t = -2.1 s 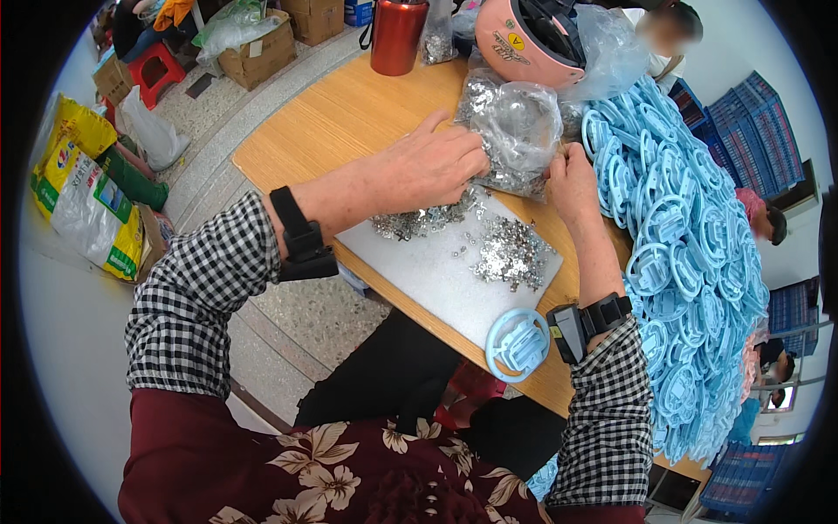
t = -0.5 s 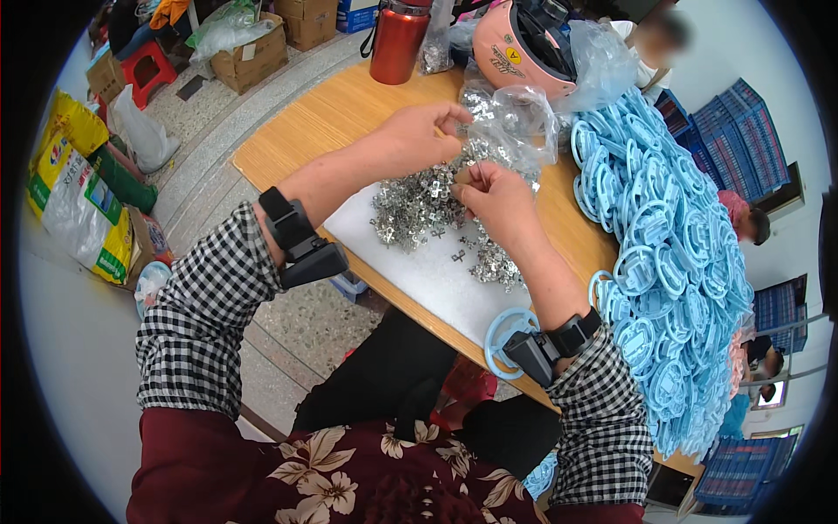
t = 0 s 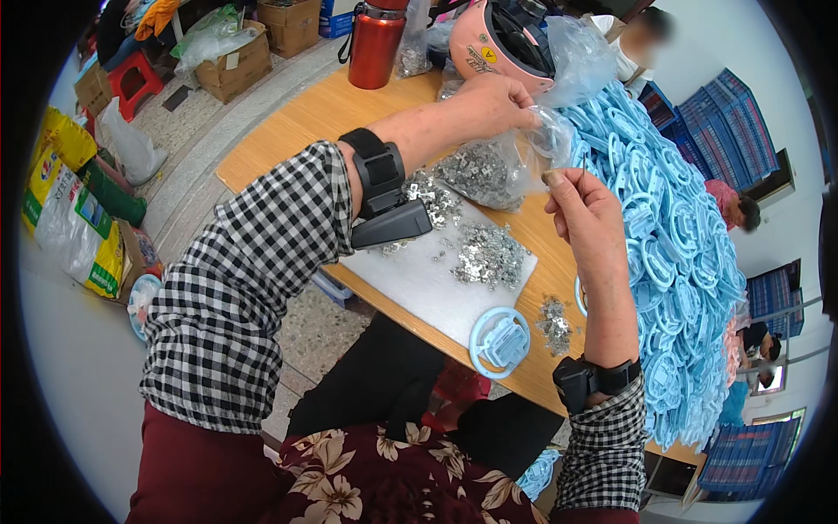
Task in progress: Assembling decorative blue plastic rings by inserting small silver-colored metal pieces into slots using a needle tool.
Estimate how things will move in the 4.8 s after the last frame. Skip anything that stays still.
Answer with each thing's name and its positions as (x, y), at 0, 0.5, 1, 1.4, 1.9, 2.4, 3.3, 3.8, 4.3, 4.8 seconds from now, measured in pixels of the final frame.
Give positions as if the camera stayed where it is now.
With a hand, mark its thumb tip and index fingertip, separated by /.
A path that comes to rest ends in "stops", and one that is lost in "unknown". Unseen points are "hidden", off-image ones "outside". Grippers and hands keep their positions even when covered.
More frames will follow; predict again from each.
clear plastic bag of metal pieces: (498, 164) (500, 165) (505, 112) (426, 97) (417, 112) stops
blue plastic ring: (500, 342) (500, 342) (500, 342) (500, 342) (500, 342) (500, 342) (504, 338) (452, 332) (418, 343) (457, 358)
needle tool: hidden hidden hidden hidden hidden hidden hidden (547, 302) (468, 255) (524, 339)
left hand: (537, 124)/(523, 115) (526, 126)/(518, 116) (507, 82)/(506, 89) (434, 57)/(424, 42) (384, 144)/(374, 105) (401, 221)/(380, 162) (484, 358)/(495, 345) (453, 302)/(463, 303) (421, 305)/(433, 300) (477, 317)/(475, 322)
right hand: (551, 183)/(542, 183) (552, 168)/(554, 168) (571, 164)/(571, 146) (581, 195)/(576, 183) (598, 320)/(594, 311) (557, 372)/(558, 364) (529, 340)/(528, 332) (514, 304)/(507, 296) (458, 262)/(462, 252) (498, 333)/(504, 329)

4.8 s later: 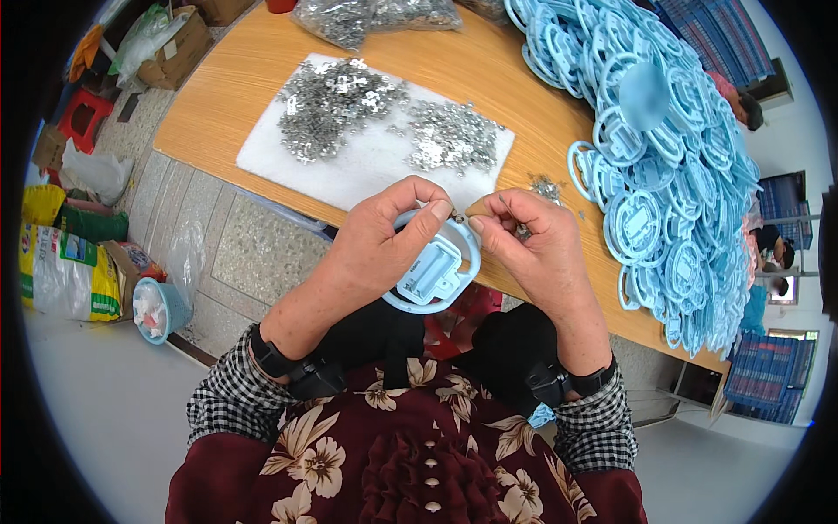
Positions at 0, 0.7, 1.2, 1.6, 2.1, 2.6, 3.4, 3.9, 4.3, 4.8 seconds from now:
blue plastic ring: (431, 265) (476, 293) (473, 291) (475, 289) (475, 291) (486, 292) (468, 278) (465, 266) (496, 313) (564, 373)
needle tool: (511, 228) (541, 290) (516, 280) (525, 277) (537, 274) (548, 270) (542, 287) (537, 298) (576, 315) hidden
small silver metal piece: (458, 217) (517, 280) hidden hidden hidden hidden hidden hidden hidden hidden
left hand: (443, 209)/(444, 216) (491, 242)/(499, 246) (496, 261)/(490, 247) (490, 251)/(491, 246) (486, 243)/(491, 244) (496, 250)/(507, 241) (503, 273)/(512, 248) (509, 261)/(531, 251) (539, 323)/(553, 341) (578, 355)/(574, 373)
right hand: (475, 225)/(483, 219) (522, 292)/(531, 285) (515, 286)/(523, 282) (528, 295)/(529, 273) (524, 303)/(519, 272) (543, 284)/(522, 289) (515, 296)/(513, 276) (539, 304)/(544, 287) (571, 329)/(567, 308) (606, 394)/(598, 396)

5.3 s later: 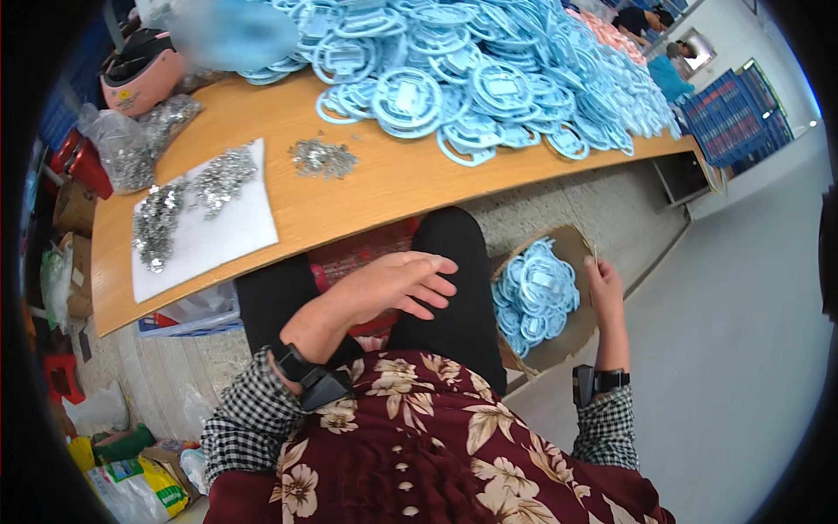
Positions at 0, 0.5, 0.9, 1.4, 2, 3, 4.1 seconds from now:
left hand: (436, 256)/(447, 271) (462, 321)/(467, 314) (401, 320)/(403, 308) (366, 294)/(372, 265) (412, 269)/(430, 265) (399, 276)/(410, 253) (391, 293)/(393, 279)
right hand: (584, 254)/(580, 257) (470, 105)/(452, 122) (284, 181)/(295, 176) (263, 118)/(283, 118) (292, 65)/(301, 74) (296, 64)/(307, 73) (307, 42)/(299, 50)

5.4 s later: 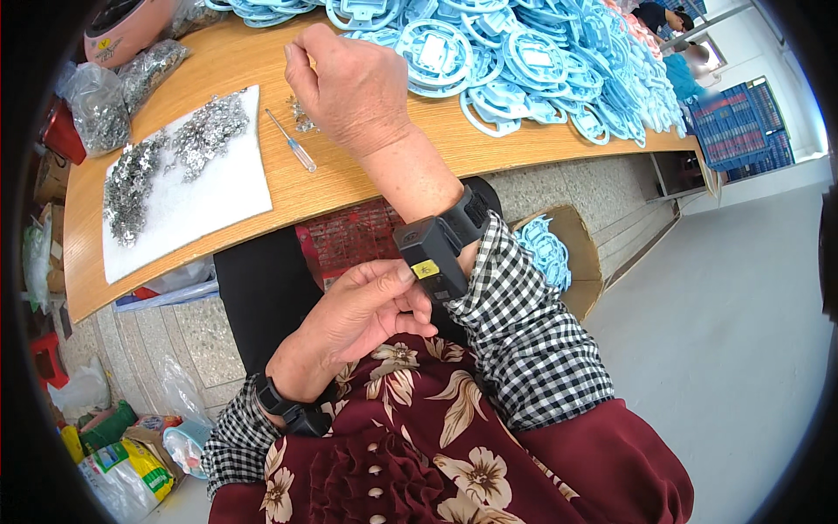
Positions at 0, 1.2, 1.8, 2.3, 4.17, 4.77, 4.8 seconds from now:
needle tool: (292, 141) (292, 141) (292, 141) (292, 141) hidden (428, 77) (423, 83)
blue plastic ring: hidden hidden hidden hidden outside (307, 111) (311, 122)
left hand: (401, 270)/(427, 276) (421, 280)/(423, 259) (361, 249)/(369, 241) (357, 248)/(364, 238) outside (263, 114)/(275, 111) (268, 127)/(279, 123)
right hand: (301, 45)/(314, 49) (321, 74)/(328, 84) (361, 94)/(353, 118) (329, 132)/(331, 119) (422, 125)/(414, 124) (404, 86)/(393, 94) (396, 94)/(387, 100)

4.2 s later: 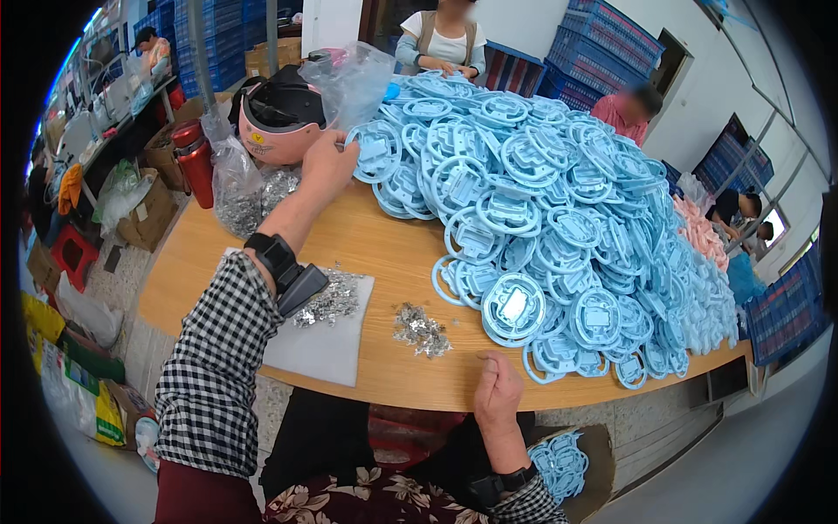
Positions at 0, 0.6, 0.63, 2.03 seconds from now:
blue plastic ring: (375, 152) (405, 340) (406, 349) (424, 370)
left hand: (356, 145)/(350, 142) (375, 331)/(383, 324) (375, 340)/(383, 333) (400, 352)/(417, 344)
right hand: (485, 361)/(481, 355) (479, 343)/(471, 341) (471, 347)/(465, 343) (463, 365)/(457, 358)

